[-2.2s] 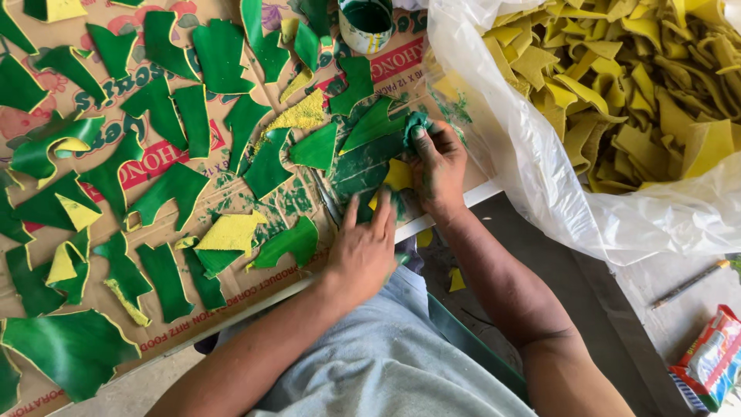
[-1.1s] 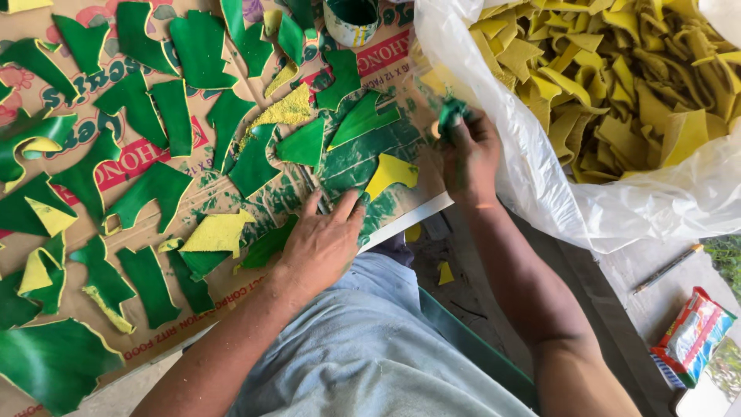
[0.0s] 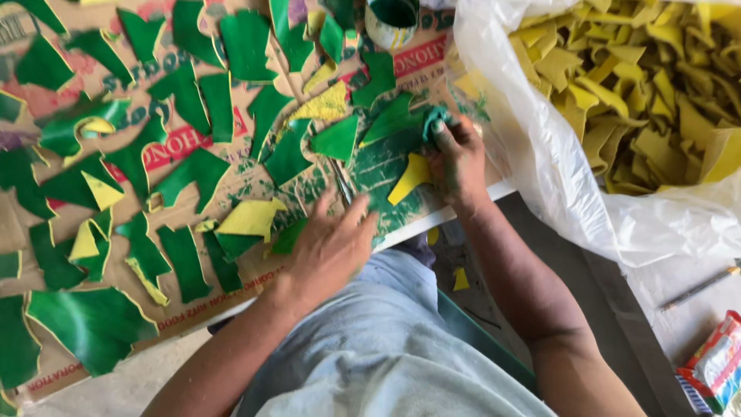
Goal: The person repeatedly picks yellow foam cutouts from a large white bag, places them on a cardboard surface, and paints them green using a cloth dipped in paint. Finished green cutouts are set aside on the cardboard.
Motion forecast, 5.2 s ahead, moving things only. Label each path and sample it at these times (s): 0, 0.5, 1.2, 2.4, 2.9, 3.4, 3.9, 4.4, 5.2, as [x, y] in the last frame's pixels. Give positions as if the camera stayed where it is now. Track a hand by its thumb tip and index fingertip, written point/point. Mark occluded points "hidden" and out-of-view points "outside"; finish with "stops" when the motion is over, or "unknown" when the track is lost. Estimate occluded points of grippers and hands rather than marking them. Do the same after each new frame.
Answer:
green paint-soaked cloth: [435, 123] [415, 180] hidden hidden hidden [427, 152] [440, 151] [453, 150] [410, 167]
notched foam cutout with long tail: [412, 176] [403, 189] [402, 185] [414, 169] [417, 175] [413, 176] [407, 182] [434, 147] [451, 138]
left hand: [367, 252]/[375, 233] [368, 249]/[380, 212] [365, 252]/[379, 213] [369, 256]/[379, 212] [368, 252]/[378, 203] [365, 244]/[388, 209] [367, 242]/[386, 207] [368, 250]/[388, 209] [374, 183]/[378, 168]
right hand: [438, 133]/[438, 127] [414, 192]/[410, 174] [421, 171]/[415, 161] [412, 204]/[396, 190] [423, 219]/[411, 206] [424, 167]/[420, 156] [429, 174]/[427, 161] [453, 153]/[456, 144] [409, 173]/[408, 164]

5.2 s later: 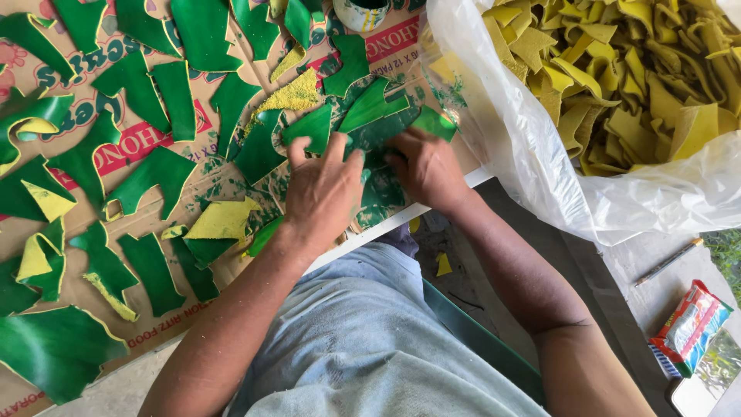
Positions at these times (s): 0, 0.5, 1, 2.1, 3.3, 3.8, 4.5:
green paint-soaked cloth: [391, 156] [449, 137] [377, 176] [389, 167] hidden [420, 157] [438, 120]
notched foam cutout with long tail: [432, 124] [398, 155] [398, 148] [387, 154] [385, 153] [391, 156] [401, 174]
left hand: [355, 176]/[357, 160] [370, 179]/[368, 132] [357, 189]/[345, 136] [348, 180]/[347, 128] [350, 179]/[350, 116] [348, 178]/[347, 116] [370, 201]/[356, 154]
right hand: [391, 163]/[389, 154] [452, 141]/[451, 132] [375, 183]/[372, 168] [386, 177]/[386, 163] [385, 174]/[383, 166] [415, 160]/[416, 151] [441, 124]/[441, 117]

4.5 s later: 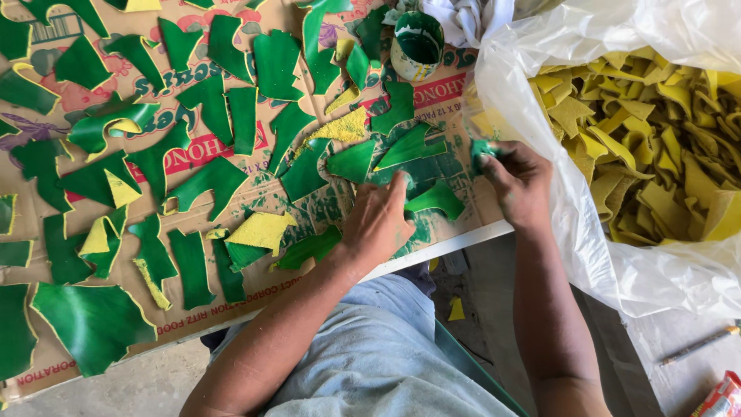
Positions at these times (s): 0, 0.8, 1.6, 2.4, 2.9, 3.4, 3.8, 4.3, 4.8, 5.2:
green paint-soaked cloth: [482, 154] [511, 155] [432, 186] [480, 241] [624, 221] [725, 164] [733, 175] [737, 196] [592, 212] [512, 197]
notched foam cutout with long tail: [437, 200] [435, 92] stops
small narrow foam cutout: hidden hidden hidden hidden hidden hidden [669, 143] [686, 123] [476, 196] [455, 207]
left hand: [409, 219]/[404, 174] [414, 98]/[421, 82] [202, 273]/[196, 235] [440, 193]/[467, 152] [666, 118]/[667, 117] [700, 67]/[732, 53] [701, 96]/[727, 91] [675, 119]/[691, 72] [491, 197]/[481, 184] [472, 185]/[465, 187]
right hand: [485, 158]/[485, 152] [516, 158]/[516, 152] [437, 186]/[437, 179] [488, 244]/[485, 236] [639, 229]/[629, 215] outside/[728, 167] outside/[734, 171] outside/[740, 198] [610, 215]/[591, 203] [522, 203]/[519, 191]

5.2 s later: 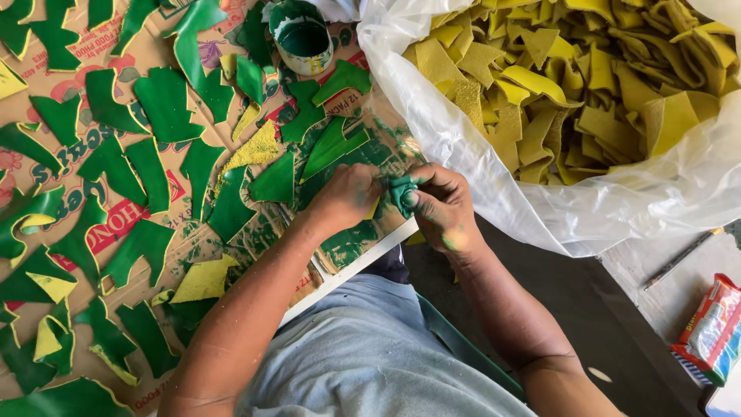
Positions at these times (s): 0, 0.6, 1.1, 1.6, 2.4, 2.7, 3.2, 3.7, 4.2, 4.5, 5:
green paint-soaked cloth: [403, 192] [439, 157] [442, 154] [399, 154] [380, 192] [356, 225] [382, 186] [390, 184] [398, 182] [385, 182] [401, 194]
small narrow foam cutout: [373, 208] hidden hidden [388, 204] [365, 202] [368, 202] [368, 203] stops
left hand: [382, 183]/[378, 185] [402, 204]/[385, 201] [393, 211]/[401, 194] [382, 227]/[368, 207] [343, 220]/[343, 205] [338, 217]/[341, 200] [341, 216]/[340, 203] [337, 215]/[341, 203] [340, 216]/[341, 200] [343, 218]/[339, 205] [339, 209]/[352, 190]
right hand: [412, 197]/[409, 184] [446, 160]/[443, 148] [450, 155]/[447, 145] [406, 154]/[401, 146] [382, 197]/[382, 184] [364, 213]/[360, 200] [373, 204]/[369, 195] [372, 222]/[364, 209] [393, 192]/[389, 181] [377, 194]/[375, 186] [400, 205]/[398, 189]

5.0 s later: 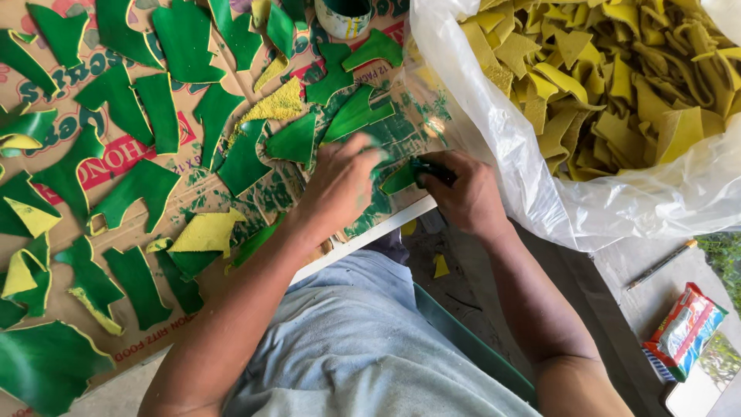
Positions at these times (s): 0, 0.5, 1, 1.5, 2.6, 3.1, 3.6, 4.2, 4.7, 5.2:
green paint-soaked cloth: [430, 171] [387, 202] [396, 179] [444, 148] [395, 184] [407, 192] [500, 188] [641, 172] [631, 166] [571, 189]
small narrow foam cutout: [399, 178] [406, 173] [386, 181] [397, 175] [175, 207] [206, 198] stops
broad foam cutout with prong: hidden hidden hidden hidden hidden hidden hidden hidden outside [432, 174]
left hand: [364, 179]/[380, 161] [373, 170]/[401, 161] [373, 199]/[372, 149] [376, 197]/[369, 150] [163, 248]/[118, 215] [176, 230]/[166, 191] [493, 88]/[509, 64] [652, 86]/[673, 72] [701, 3]/outside [440, 147]/[441, 136]
right hand: [427, 182]/[427, 166] [392, 206]/[391, 196] [402, 189]/[398, 175] [442, 158]/[446, 144] [392, 190]/[393, 178] [404, 199]/[405, 180] [501, 196]/[499, 182] [659, 177]/[645, 162] [647, 173]/[632, 164] [584, 199]/[578, 180]

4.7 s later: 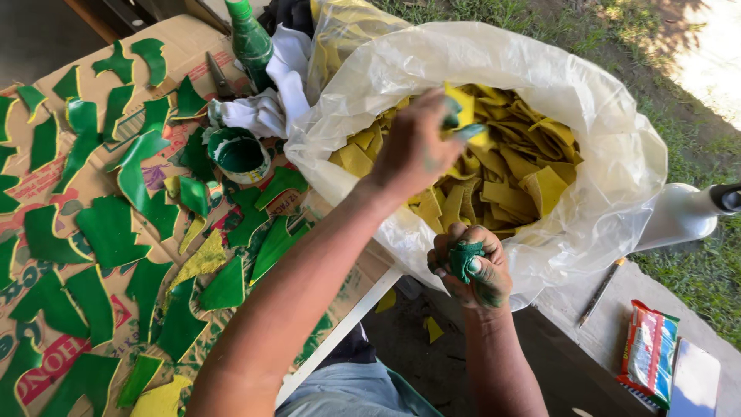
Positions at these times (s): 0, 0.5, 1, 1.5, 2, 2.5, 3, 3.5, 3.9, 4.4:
green paint-soaked cloth: [465, 259] [417, 299] [336, 273] [328, 228] [309, 238] [311, 233] [327, 216] [332, 218] [326, 232] [318, 231]
broad foam cutout with prong: [463, 111] [328, 302] [316, 292] [321, 296] [320, 287] [323, 282] [319, 269] [325, 271] [327, 280] [324, 282]
left hand: [466, 132]/[457, 121] [325, 279]/[325, 267] [284, 292]/[291, 275] [300, 332]/[306, 330] [320, 357]/[309, 305] [332, 338]/[309, 293] [331, 317]/[327, 282] [342, 314]/[326, 280] [331, 334]/[331, 288] [322, 354]/[312, 300]
right hand: [477, 263]/[467, 257] [429, 305]/[419, 291] [341, 274]/[339, 267] [328, 228]/[324, 219] [314, 237]/[310, 233] [317, 233]/[312, 228] [341, 216]/[329, 207] [336, 221]/[325, 216] [329, 229]/[328, 216] [319, 233]/[319, 225]

